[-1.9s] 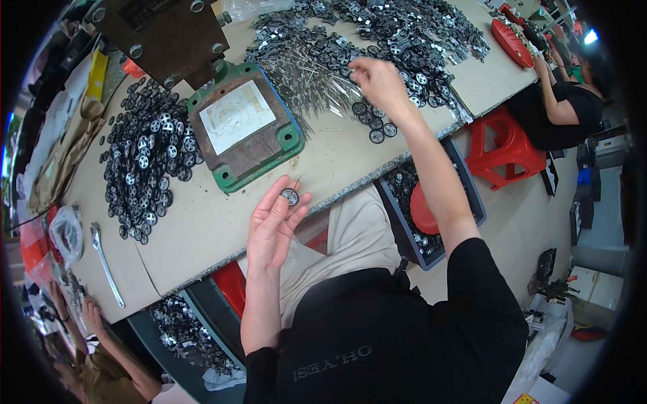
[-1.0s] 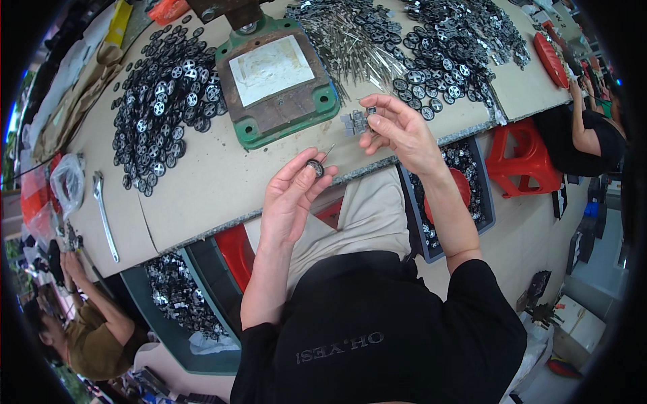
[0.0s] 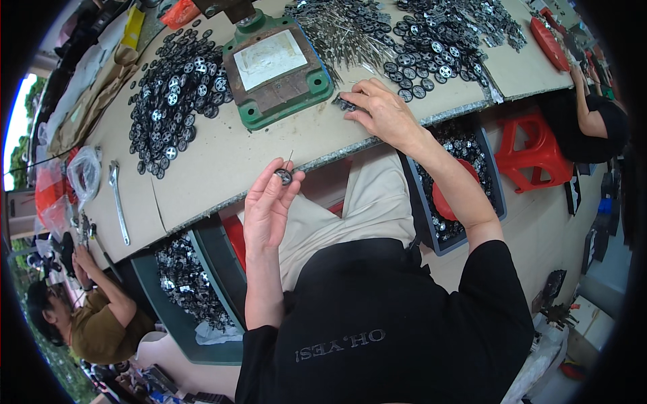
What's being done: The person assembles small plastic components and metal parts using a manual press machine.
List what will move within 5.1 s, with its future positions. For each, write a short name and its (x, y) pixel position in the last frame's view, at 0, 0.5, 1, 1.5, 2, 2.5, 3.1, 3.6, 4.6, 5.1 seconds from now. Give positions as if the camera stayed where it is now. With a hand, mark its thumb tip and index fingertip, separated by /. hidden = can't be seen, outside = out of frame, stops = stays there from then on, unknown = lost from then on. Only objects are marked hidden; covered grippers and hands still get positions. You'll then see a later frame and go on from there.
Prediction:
black toy wheel with metal axle: (283, 176) (263, 179) (244, 195) (276, 190) (315, 184) (311, 182) (311, 180) (315, 187) (322, 179) (328, 180)
grey toy car chassis: (345, 103) (349, 86) (342, 84) (364, 83) (339, 150) (336, 148) (340, 151) (340, 158) (328, 168) (334, 167)
black toy wheel: hidden hidden hidden hidden hidden hidden hidden hidden (375, 100) (345, 152)
left hand: (272, 177)/(278, 160) (250, 185)/(257, 165) (232, 201)/(239, 180) (267, 193)/(272, 173) (309, 186)/(313, 167) (309, 185)/(309, 166) (313, 185)/(310, 165) (320, 191)/(312, 169) (308, 174)/(322, 165) (317, 174)/(332, 161)
right hand: (349, 118)/(345, 95) (353, 91)/(354, 83) (347, 91)/(345, 78) (360, 91)/(359, 79) (350, 154)/(339, 145) (343, 150)/(335, 142) (346, 163)/(343, 149) (347, 169)/(342, 162) (381, 106)/(384, 96) (351, 153)/(339, 146)

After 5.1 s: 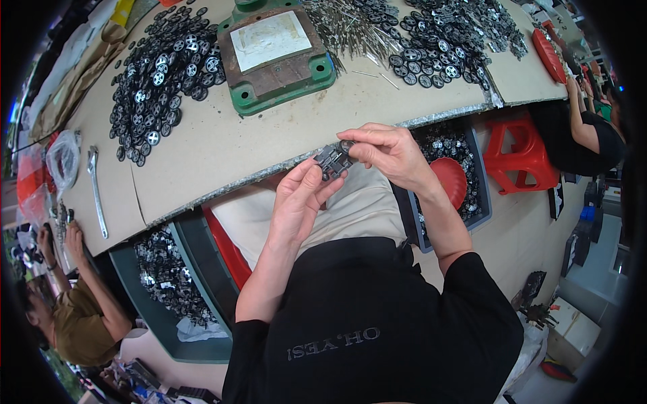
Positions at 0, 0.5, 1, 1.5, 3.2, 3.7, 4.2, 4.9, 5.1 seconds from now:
black toy wheel with metal axle: (326, 174) (328, 176) (330, 177) (324, 169) (262, 39) (270, 35) (169, 198) hidden hidden
grey toy car chassis: (333, 161) (334, 163) (333, 165) (331, 158) (252, 33) (260, 30) (161, 191) hidden hidden
black toy wheel: (346, 145) (349, 150) (352, 154) (346, 150) (255, 24) (264, 22) (154, 190) hidden hidden
left hand: (315, 167)/(329, 154) (316, 170)/(328, 155) (320, 175)/(324, 157) (319, 170)/(321, 153) (256, 37)/(248, 32) (266, 33)/(258, 28) (162, 196)/(153, 179) (250, 224)/(249, 209) (302, 226)/(303, 212)
right hand: (353, 147)/(340, 138) (355, 155)/(339, 137) (355, 162)/(342, 144) (346, 159)/(342, 156) unknown

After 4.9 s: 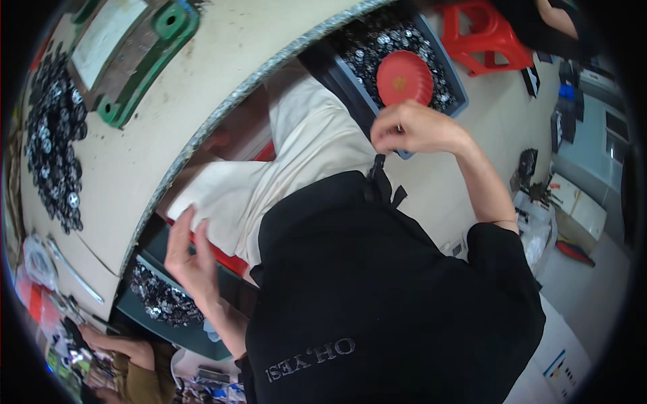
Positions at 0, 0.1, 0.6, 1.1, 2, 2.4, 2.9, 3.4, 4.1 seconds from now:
black waist bag: hidden hidden hidden hidden (262, 302) (263, 288) (249, 277) (236, 289) (179, 379)
black cable: hidden hidden hidden hidden hidden hidden hidden (273, 338) (195, 392)
left hand: (195, 225)/(186, 211) (246, 202)/(241, 186) (309, 192)/(311, 178) (261, 270)/(264, 258) (248, 275)/(250, 281) (254, 252)/(258, 258) (243, 241)/(246, 252) (197, 247)/(202, 245) (174, 384)/(127, 339)
right hand: (379, 134)/(376, 127) (409, 189)/(405, 179) (399, 220)/(396, 203) (489, 96)/(484, 89) (267, 294)/(267, 275) (280, 197)/(249, 200) (395, 52)/outside (256, 298)/(235, 253) (141, 380)/(119, 370)

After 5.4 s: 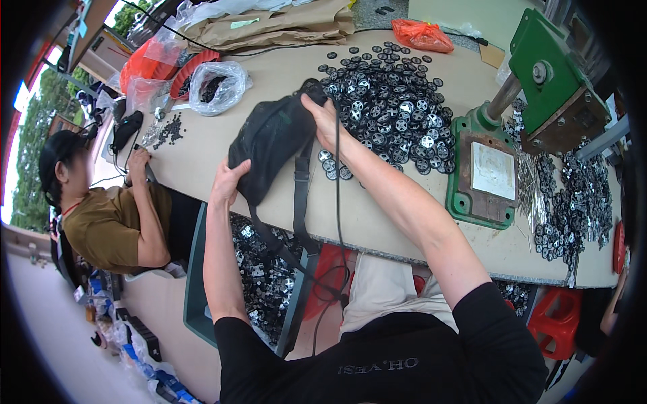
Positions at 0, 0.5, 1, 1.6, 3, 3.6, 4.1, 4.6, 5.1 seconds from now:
black waist bag: (271, 139) (268, 128) (270, 120) (260, 106) (252, 108) (250, 114) stops
black cable: (338, 182) (319, 166) (311, 185) (301, 207) (301, 207) (329, 232) (310, 221) (312, 196) (312, 196)
left hand: (251, 161)/(250, 150) (384, 241)/(390, 219) (292, 150)/(288, 129) (276, 125)/(277, 108) (305, 124)/(290, 104) (316, 325)/(317, 338) (330, 387)/(323, 385) (414, 372)/(415, 363) outside
right hand: (303, 95)/(304, 94) (316, 137)/(326, 124) (308, 165)/(312, 146) (307, 112)/(308, 98) (396, 237)/(399, 229) (355, 283)/(352, 278) (333, 275)/(327, 272) outside outside

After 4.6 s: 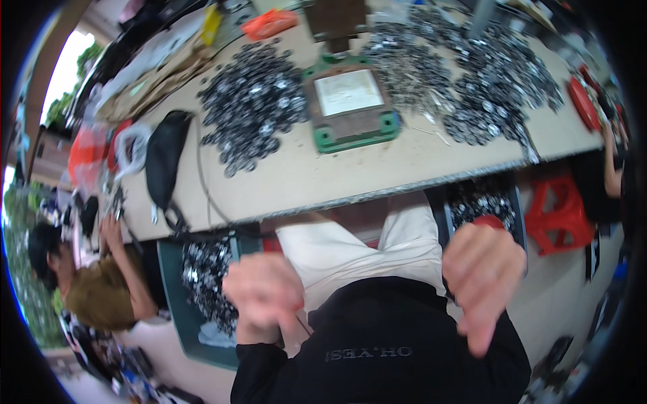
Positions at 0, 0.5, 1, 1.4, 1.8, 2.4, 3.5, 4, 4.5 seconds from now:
thin metal axle: hidden (440, 116) (425, 124) hidden hidden hidden (364, 178) hidden hidden
black toy wheel: hidden hidden hidden (278, 142) (273, 142) (318, 150) (361, 193) (357, 186) (358, 188)
black toy wheel with silver hub: hidden hidden hidden hidden hidden hidden hidden (454, 136) (415, 149)
left hand: (297, 301)/(297, 292) (386, 358)/(389, 353) (320, 218)/(324, 220) (276, 147)/(272, 139) (276, 147)/(272, 134) (321, 153)/(317, 140) (356, 196)/(356, 178) (350, 187)/(355, 173) (351, 188)/(356, 175)
right hand: (469, 334)/(464, 327) (480, 356)/(471, 361) (436, 139)/(437, 133) (422, 126)/(422, 124) (416, 134)/(413, 135) (371, 175)/(364, 169) (374, 191)/(370, 186) (455, 126)/(458, 115) (434, 130)/(438, 119)

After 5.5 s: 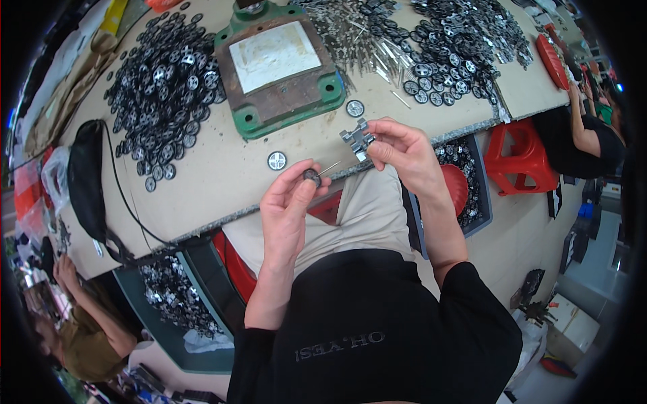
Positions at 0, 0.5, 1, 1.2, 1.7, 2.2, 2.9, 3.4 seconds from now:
thin metal axle: (330, 168) (328, 175) (332, 179) (332, 176) (328, 178) (340, 180) (329, 172) (333, 171)
black toy wheel with silver hub: (355, 108) (355, 108) (355, 108) (355, 108) (355, 108) (355, 108) (350, 135) (345, 156)
grey toy car chassis: (359, 139) (346, 154) (335, 168) (352, 150) (345, 158) (329, 177) (317, 174) (320, 175)
left hand: (310, 182)/(310, 162) (312, 190)/(307, 169) (317, 195)/(313, 172) (316, 193)/(312, 172) (313, 195)/(308, 173) (322, 198)/(311, 172) (305, 191)/(306, 169) (315, 193)/(308, 174)
right hand: (371, 147)/(362, 128) (359, 162)/(350, 140) (351, 175)/(342, 155) (365, 158)/(356, 138) (357, 167)/(349, 144) (336, 188)/(330, 171) (353, 139)/(351, 129) (350, 167)/(346, 154)

